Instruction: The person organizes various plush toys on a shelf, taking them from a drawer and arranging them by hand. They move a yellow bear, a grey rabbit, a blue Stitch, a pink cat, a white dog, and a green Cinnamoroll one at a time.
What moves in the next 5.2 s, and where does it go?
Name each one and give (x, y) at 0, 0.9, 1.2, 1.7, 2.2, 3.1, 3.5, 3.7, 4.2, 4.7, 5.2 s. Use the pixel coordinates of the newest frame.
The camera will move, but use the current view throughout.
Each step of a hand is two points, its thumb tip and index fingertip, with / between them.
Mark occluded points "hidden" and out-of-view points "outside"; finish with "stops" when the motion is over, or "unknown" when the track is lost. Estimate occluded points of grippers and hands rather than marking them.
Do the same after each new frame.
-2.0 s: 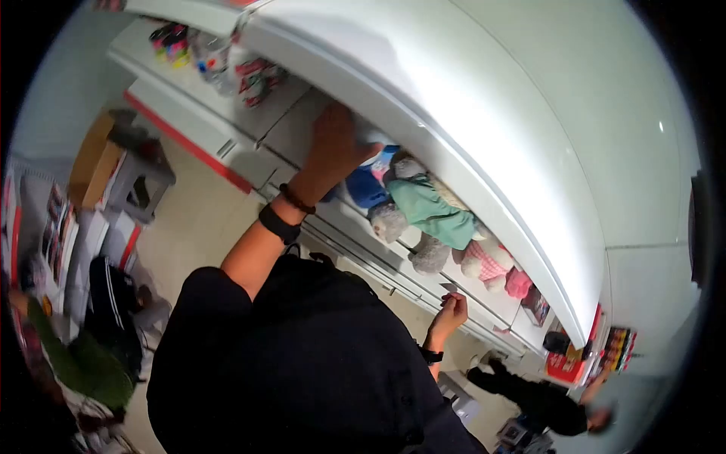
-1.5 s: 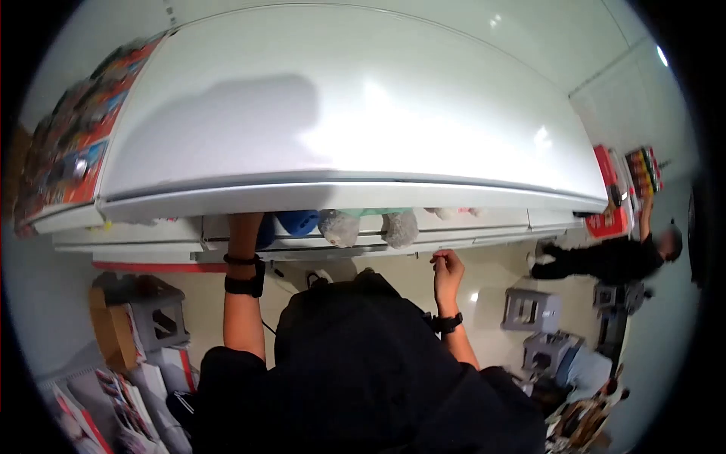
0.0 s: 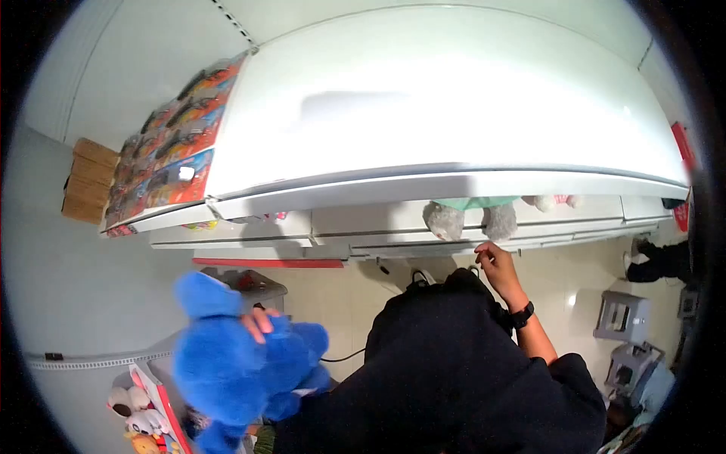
blue Stitch plush: (252, 363) (272, 54) (276, 62) (288, 47) outside (287, 5) stops
white plush with pink checked shorts: (552, 202) (552, 202) (552, 202) (552, 202) (552, 202) (552, 202) (561, 195) (562, 210) (561, 256) hidden outside
left hand: (275, 345)/(267, 309) (290, 149)/(252, 86) (245, 41)/(217, 20) (269, 54)/(272, 9) (279, 44)/(264, 9) (318, 200)/(303, 158) (311, 194)/(299, 156) (311, 196)/(300, 155) (303, 200)/(292, 161) (303, 203)/(291, 164) (309, 198)/(295, 163)
right hand: (482, 254)/(477, 252) (489, 265)/(484, 261) (481, 261)/(475, 257) (483, 264)/(477, 257) (485, 265)/(481, 258) (522, 227)/(519, 230) (555, 192)/(574, 181) (544, 179)/(566, 164) (561, 298)/(577, 248) unknown

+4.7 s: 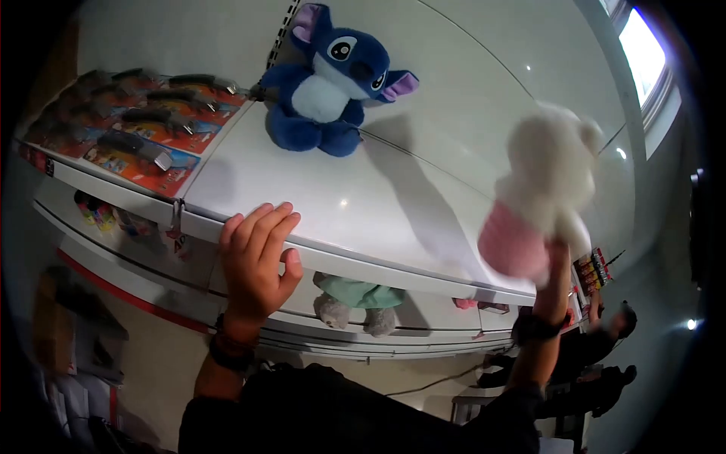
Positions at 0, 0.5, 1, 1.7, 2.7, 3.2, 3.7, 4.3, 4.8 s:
white plush with pink checked shorts: (539, 199) (414, 110) (452, 137) (442, 134) (426, 131) (418, 118) (425, 137) (422, 124) (417, 128)
right hand: (549, 227)/(539, 211) (410, 149)/(444, 129) (462, 226)/(476, 168) (452, 120)/(471, 83) (478, 95)/(479, 93) (476, 86)/(469, 85) (463, 96)/(460, 82) (485, 77)/(475, 86) (509, 331)/(489, 296)

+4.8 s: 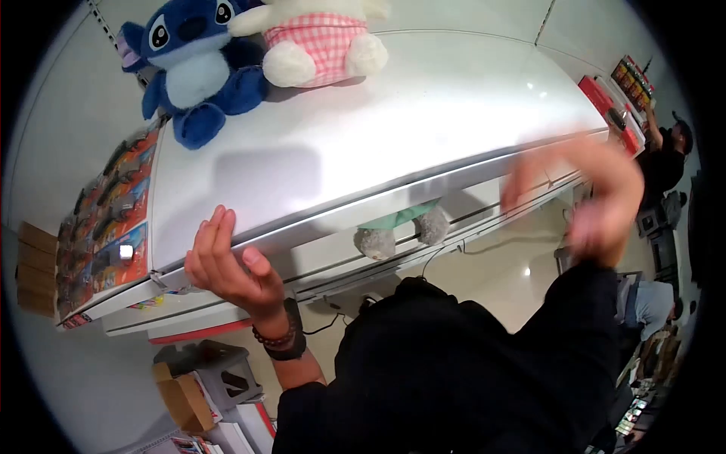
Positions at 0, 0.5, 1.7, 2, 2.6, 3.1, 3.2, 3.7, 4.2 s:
green Cinnamoroll plush: hidden hidden (531, 217) (644, 201) outside (418, 4) stops
right hand: (565, 251)/(511, 198) (488, 149)/(494, 135) (556, 235)/(550, 228) (608, 203)/(599, 189) (485, 10)/(475, 14) (517, 64)/(491, 39) (564, 110)/(528, 83) (537, 156)/(544, 141) (515, 160)/(519, 146)

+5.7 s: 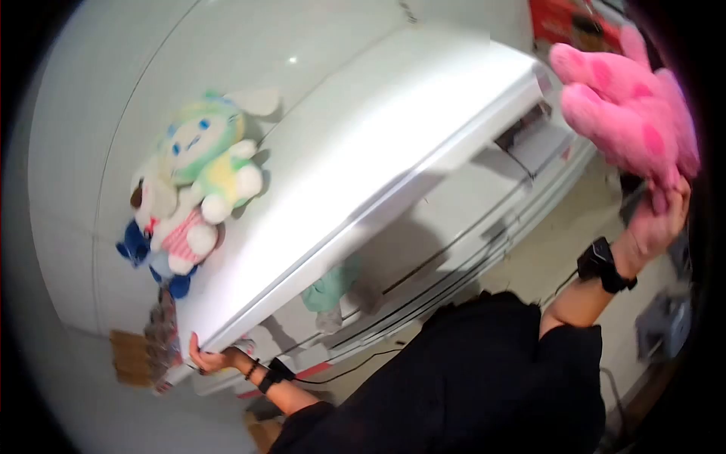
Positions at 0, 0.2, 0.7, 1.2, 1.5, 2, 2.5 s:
pink cat plush: (626, 113) outside (174, 80) (231, 81) (228, 87) stops

